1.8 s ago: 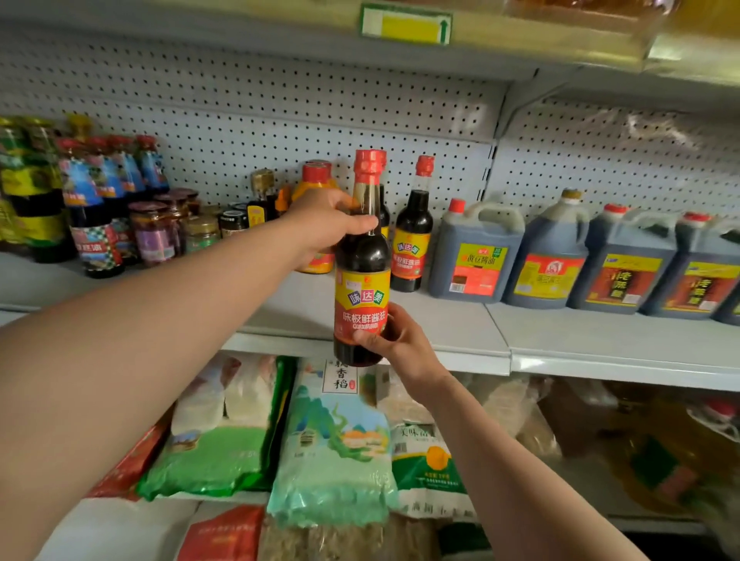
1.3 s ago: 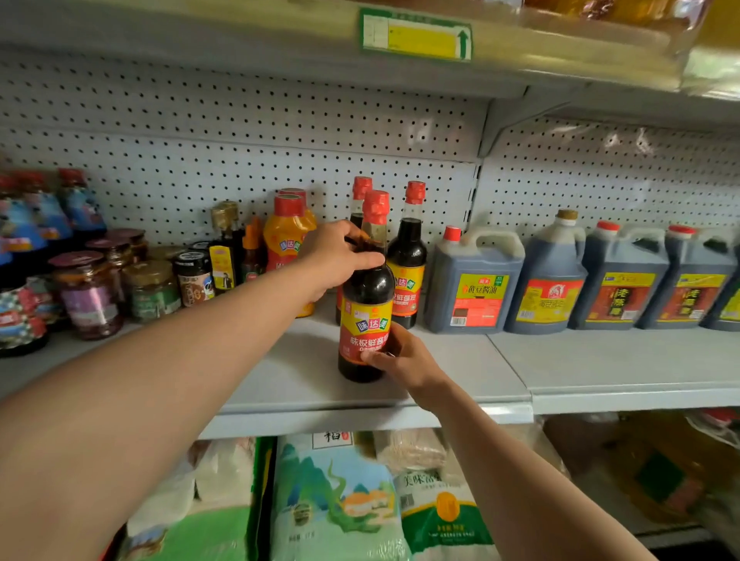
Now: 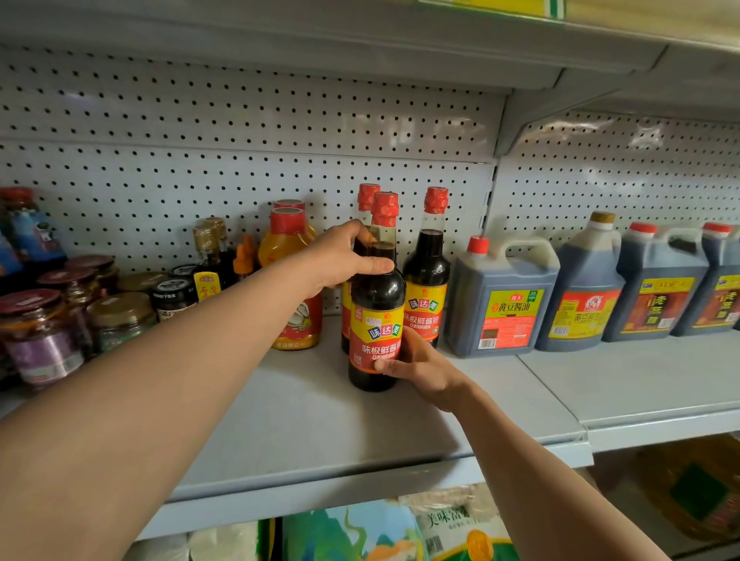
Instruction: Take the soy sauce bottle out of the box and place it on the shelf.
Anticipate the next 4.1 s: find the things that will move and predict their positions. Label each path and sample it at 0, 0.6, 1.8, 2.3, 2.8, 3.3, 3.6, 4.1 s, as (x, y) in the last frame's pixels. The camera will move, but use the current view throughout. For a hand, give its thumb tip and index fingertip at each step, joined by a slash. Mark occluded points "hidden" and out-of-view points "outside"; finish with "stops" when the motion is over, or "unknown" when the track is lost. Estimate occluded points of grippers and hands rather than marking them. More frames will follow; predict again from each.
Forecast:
red-capped soy sauce bottle: (377, 307) (361, 298) (358, 299) (359, 297) (359, 297) (359, 297) hidden hidden
left hand: (394, 264)/(374, 248) (373, 256)/(358, 241) (368, 253)/(351, 234) (314, 360)/(279, 317) outside outside outside outside
right hand: (369, 367)/(376, 331) (351, 357)/(368, 323) (356, 351)/(369, 326) (372, 401)/(398, 357) outside outside outside outside

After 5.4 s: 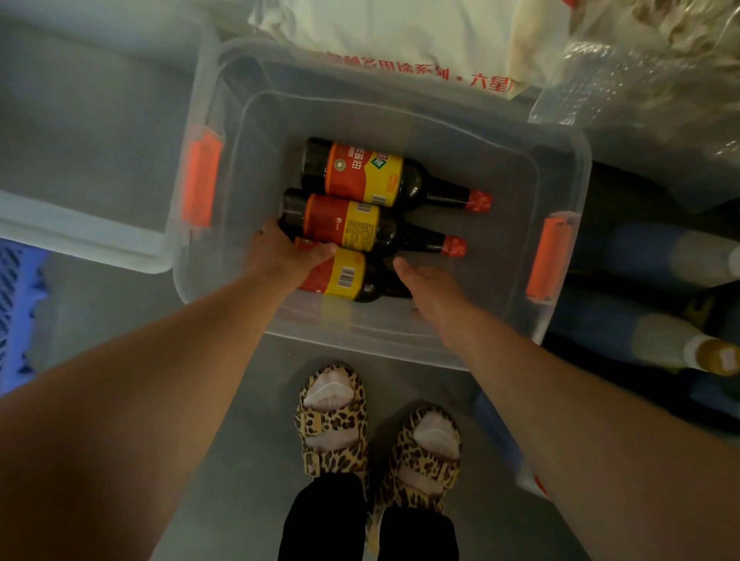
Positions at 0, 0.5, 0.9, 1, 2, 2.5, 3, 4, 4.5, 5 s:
red-capped soy sauce bottle: (350, 276) (356, 279) (367, 280) (370, 281) hidden hidden hidden hidden hidden hidden
left hand: (339, 245)/(292, 228) (341, 251)/(282, 232) (363, 308)/(332, 243) (354, 312)/(337, 247) unknown
right hand: (398, 257)/(401, 277) (393, 255)/(397, 271) (388, 251)/(384, 273) (393, 255)/(388, 276) unknown

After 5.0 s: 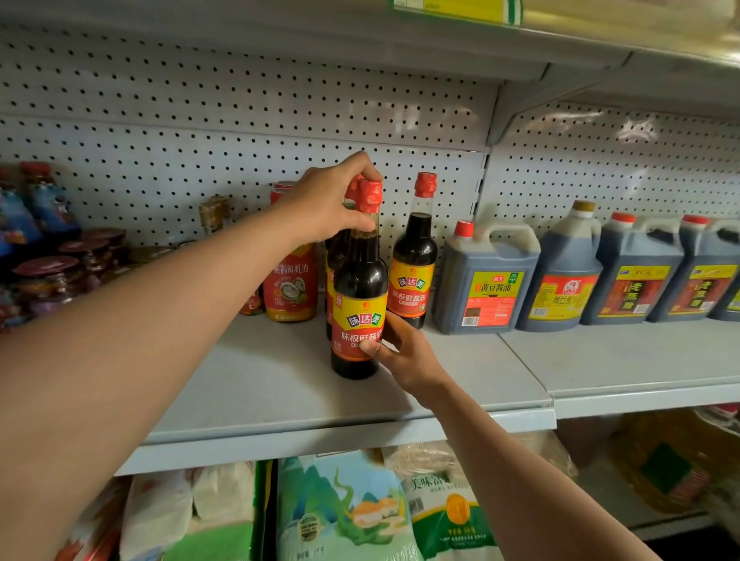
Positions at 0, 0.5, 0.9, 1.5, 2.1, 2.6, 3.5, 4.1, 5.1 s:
red-capped soy sauce bottle: (360, 296) (354, 285) (349, 277) stops
red-capped soy sauce bottle: (413, 263) (413, 263) (413, 263) (413, 263) (413, 264) (396, 263) stops
left hand: (376, 228)/(376, 184) (369, 219)/(370, 180) (362, 213)/(362, 176) (361, 213)/(362, 174) (435, 205)/(433, 171) (406, 191)/(409, 169) (384, 226)/(378, 180) outside outside
right hand: (360, 341)/(368, 314) (355, 329)/(360, 306) (348, 320)/(355, 298) (355, 315)/(360, 298) (412, 300)/(428, 290) (399, 300)/(406, 287) (416, 309)/(431, 305) outside/(343, 513) outside

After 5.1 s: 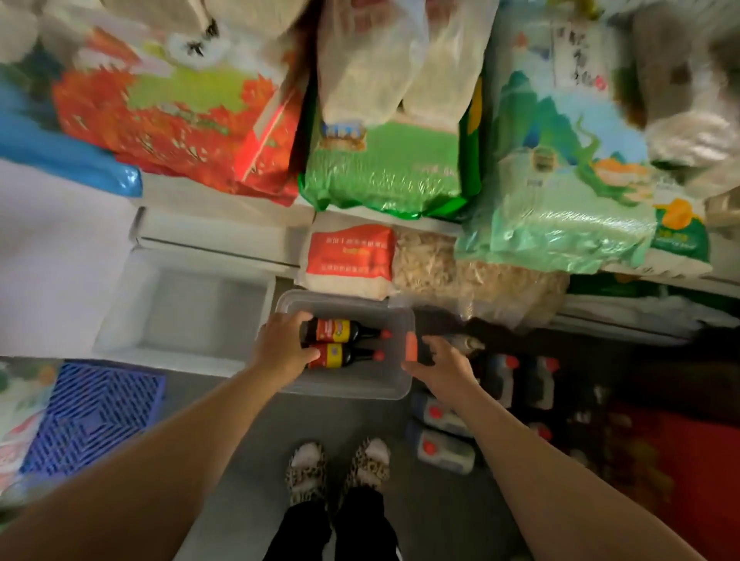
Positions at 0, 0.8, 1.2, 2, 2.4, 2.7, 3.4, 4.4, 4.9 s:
red-capped soy sauce bottle: (340, 355) (340, 355) (339, 352) (342, 351) (350, 349) (381, 341) hidden hidden outside
left hand: (320, 355)/(308, 317) (331, 357)/(318, 342) (331, 351)/(316, 339) (331, 356)/(320, 352) (334, 357)/(325, 358) (351, 362)/(338, 358) unknown
right hand: (399, 361)/(422, 339) (358, 347)/(365, 355) (356, 344)/(356, 353) (363, 331)/(365, 330) (372, 313)/(370, 313) (406, 272)/(406, 276) unknown

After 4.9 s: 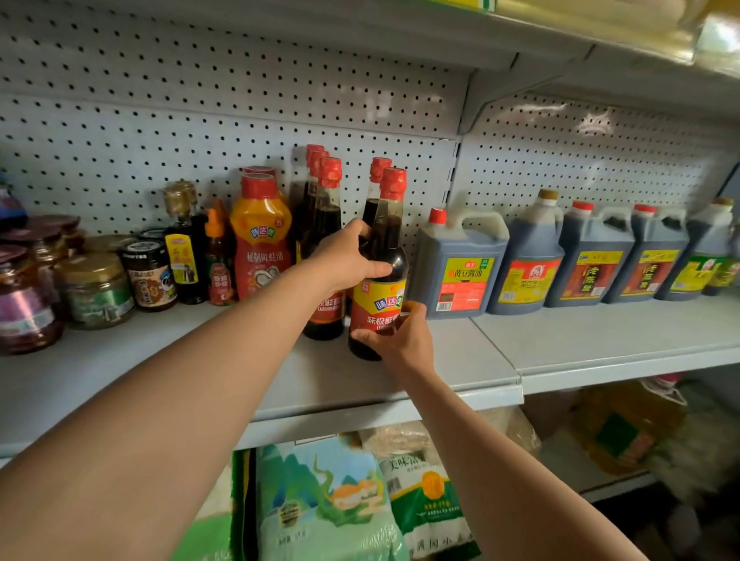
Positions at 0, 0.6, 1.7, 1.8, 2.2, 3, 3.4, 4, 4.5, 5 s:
red-capped soy sauce bottle: (379, 281) (385, 266) stops
left hand: (391, 266)/(372, 236) (367, 331)/(328, 302) outside outside outside outside outside outside outside outside
right hand: (351, 333)/(395, 309) (404, 381)/(435, 361) outside outside outside outside outside outside outside outside

